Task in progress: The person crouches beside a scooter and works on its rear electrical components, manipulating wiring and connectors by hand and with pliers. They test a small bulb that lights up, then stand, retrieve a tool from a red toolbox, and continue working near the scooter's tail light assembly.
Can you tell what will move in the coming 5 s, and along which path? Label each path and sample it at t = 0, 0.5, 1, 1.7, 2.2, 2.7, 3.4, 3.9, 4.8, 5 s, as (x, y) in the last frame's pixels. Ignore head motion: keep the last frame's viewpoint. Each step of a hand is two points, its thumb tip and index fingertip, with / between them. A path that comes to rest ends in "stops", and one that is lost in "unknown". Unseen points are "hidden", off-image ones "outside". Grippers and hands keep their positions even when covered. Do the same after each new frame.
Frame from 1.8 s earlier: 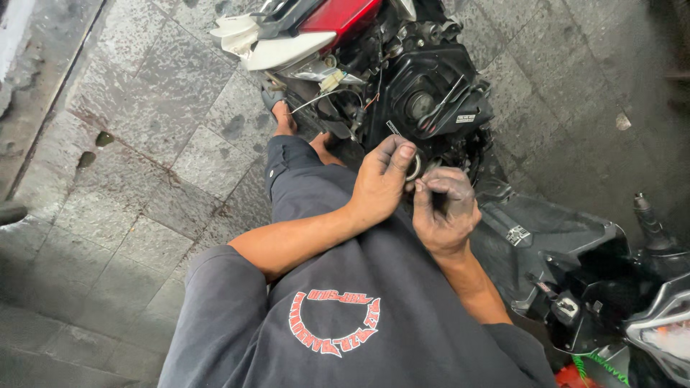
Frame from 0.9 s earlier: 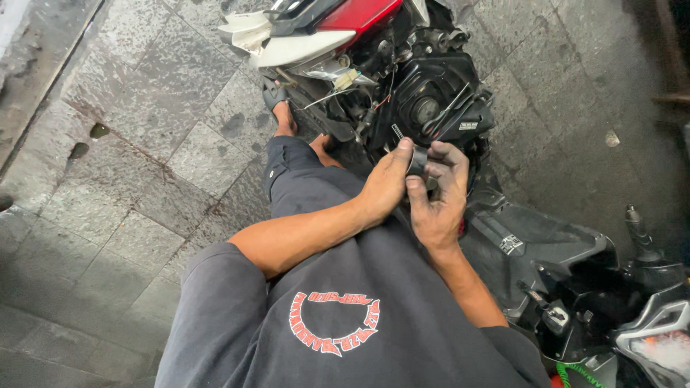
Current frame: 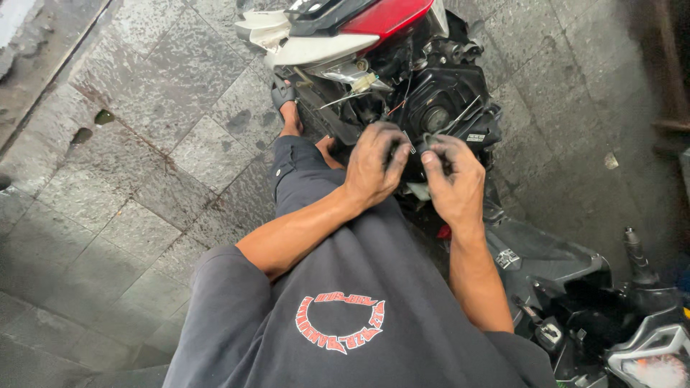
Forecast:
black electrical tape roll: (430, 148) (431, 116) (431, 105) (403, 77) (391, 59) (415, 45) (380, 17) (379, 21) (368, 34) (365, 32)
left hand: (411, 149)/(406, 136) (402, 101)/(395, 94) (400, 95)/(402, 98) (386, 78)/(383, 79) (397, 67)/(398, 79) (391, 62)/(394, 54) (393, 40)/(392, 49) (385, 34)/(387, 44) (383, 46)/(389, 54) (380, 48)/(378, 42)
right hand: (431, 156)/(434, 148) (440, 124)/(437, 113) (444, 107)/(438, 98) (408, 79)/(406, 76) (404, 61)/(398, 53) (414, 40)/(410, 44) (398, 22)/outside (400, 20)/(392, 15) (389, 24)/(376, 15) (391, 15)/outside

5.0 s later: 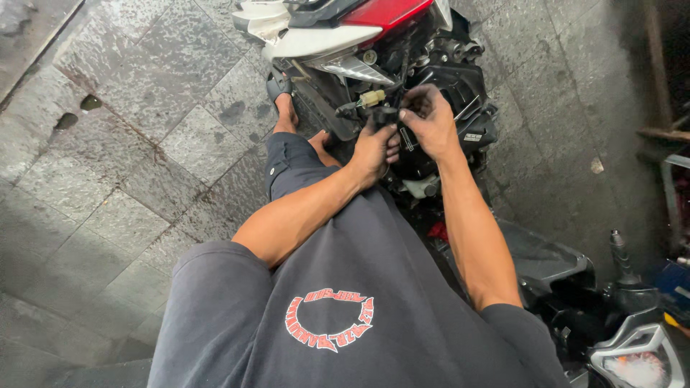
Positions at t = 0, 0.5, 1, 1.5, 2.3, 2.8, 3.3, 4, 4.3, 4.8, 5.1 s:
black electrical tape roll: (386, 115) (396, 130) (383, 117) (395, 120) (382, 109) (397, 103) (397, 103) (407, 93) (439, 105) (441, 82) (435, 80)
white test wire with small bulb: hidden hidden hidden hidden hidden hidden hidden hidden (388, 145) (367, 154) (369, 155)
left hand: (395, 127)/(394, 122) (389, 125)/(389, 123) (388, 120)/(386, 108) (385, 113)/(387, 119) (385, 119)/(385, 104) (387, 105)/(391, 122) (384, 107)/(386, 99) (399, 94)/(392, 97) (405, 70)/(405, 83) (401, 83)/(398, 88) (399, 79)/(406, 90)
right hand: (403, 115)/(403, 100) (405, 122)/(396, 113) (398, 121)/(397, 106) (399, 119)/(390, 111) (394, 118)/(400, 116) (400, 105)/(400, 96) (400, 106)/(396, 107) (407, 103)/(404, 90) (431, 86)/(423, 89) (422, 84)/(444, 62) (418, 81)/(432, 61)

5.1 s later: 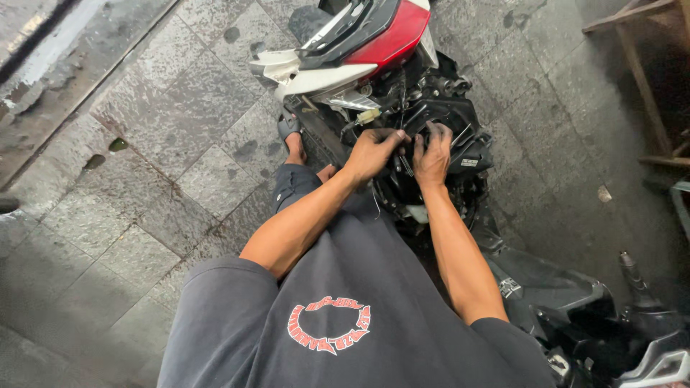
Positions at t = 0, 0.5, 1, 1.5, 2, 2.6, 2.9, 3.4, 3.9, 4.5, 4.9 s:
white test wire with small bulb: (376, 196) (376, 197) (405, 177) (410, 153) (409, 147) (406, 152) (406, 154) (406, 151) (393, 141) (401, 150) (403, 150)
left hand: (400, 132)/(407, 141) (405, 131)/(413, 140) (387, 167)/(400, 146) (412, 119)/(409, 135) (417, 146)/(420, 145) (409, 126)/(406, 140) (409, 125)/(406, 142) (400, 106)/(402, 114) (405, 147)/(401, 135) (403, 121)/(405, 123) (406, 122)/(399, 118)
right hand: (417, 134)/(428, 117) (402, 161)/(418, 142) (428, 147)/(422, 145) (415, 154)/(410, 150) (417, 154)/(410, 152) (412, 154)/(409, 149) (414, 156)/(411, 151) (416, 152)/(410, 149) (421, 150)/(413, 148) (409, 153)/(404, 150) (406, 150)/(400, 147)

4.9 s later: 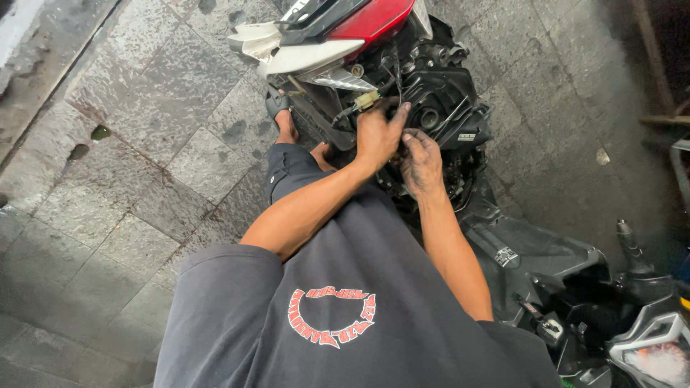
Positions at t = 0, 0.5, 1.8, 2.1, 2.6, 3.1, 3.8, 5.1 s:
black-handled scissors: (447, 121) (447, 121) (447, 121) (447, 121) (447, 121) (447, 121) (447, 121) (415, 157)
white test wire with small bulb: (403, 135) (402, 135) (411, 84) (412, 84) (411, 77) (412, 89) (418, 97) (425, 119)
left hand: (405, 106)/(398, 101) (401, 94)/(399, 94) (393, 98)/(395, 101) (391, 99)/(395, 106) (396, 97)/(392, 96) (397, 103)/(386, 92) (398, 109)/(396, 105) (407, 125)/(406, 119)
right hand: (406, 135)/(400, 131) (397, 136)/(392, 131) (430, 62)/(432, 57) (435, 68)/(439, 62) (425, 61)/(433, 48) (432, 81)/(436, 60) (471, 120)/(475, 116) (414, 173)/(413, 163)

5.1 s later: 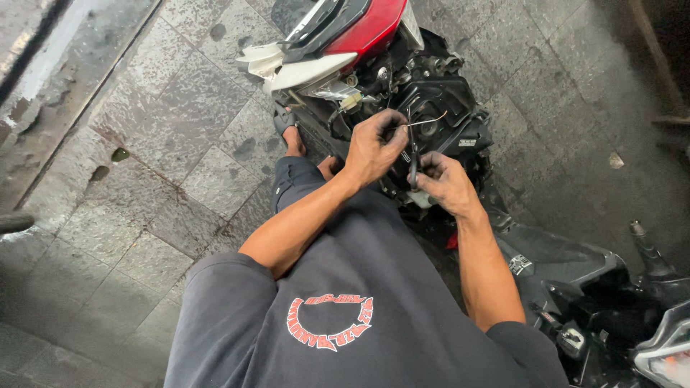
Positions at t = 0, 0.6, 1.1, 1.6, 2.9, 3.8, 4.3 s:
black-handled scissors: (414, 160) (407, 163) (411, 171) (414, 162) (424, 150) (427, 152) (430, 148)
white test wire with small bulb: (423, 122) (406, 125) (407, 152) (409, 146) (416, 137) (419, 135) (410, 126)
left hand: (405, 129)/(403, 123) (402, 139)/(398, 138) (406, 155)/(412, 160) (410, 148)/(411, 157) (414, 136)/(416, 138) (418, 141)/(425, 138) (413, 131)/(416, 122)
right hand: (415, 178)/(415, 168) (409, 185)/(407, 177) (407, 204)/(398, 191) (420, 196)/(401, 191) (445, 179)/(408, 186) (449, 183)/(413, 192) (445, 182)/(404, 178)

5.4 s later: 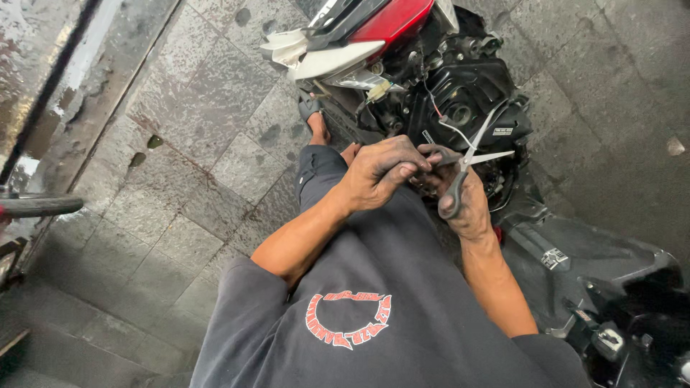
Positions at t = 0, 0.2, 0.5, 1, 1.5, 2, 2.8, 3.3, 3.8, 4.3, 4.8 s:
black-handled scissors: (464, 164) (460, 170) (449, 181) (470, 208) hidden hidden (458, 262) (451, 253) hidden hidden hidden
white test wire with small bulb: (457, 130) (449, 136) (437, 147) (379, 131) stops
left hand: (414, 166)/(425, 163) (416, 175)/(429, 167) (429, 187)/(445, 182) (440, 193)/(466, 169) (493, 194)/(511, 187) (474, 216)/(491, 211) (480, 228)/(496, 204) (485, 228)/(513, 195) (478, 219)/(494, 212) stops
right hand: (447, 203)/(432, 152) (454, 213)/(436, 156) (431, 221)/(435, 173) (463, 250)/(467, 209) (455, 227)/(466, 195) (485, 223)/(513, 210) (486, 220)/(508, 212) (514, 218)/(531, 214) (485, 231)/(511, 195) (477, 235)/(487, 223) (488, 230)/(513, 212)

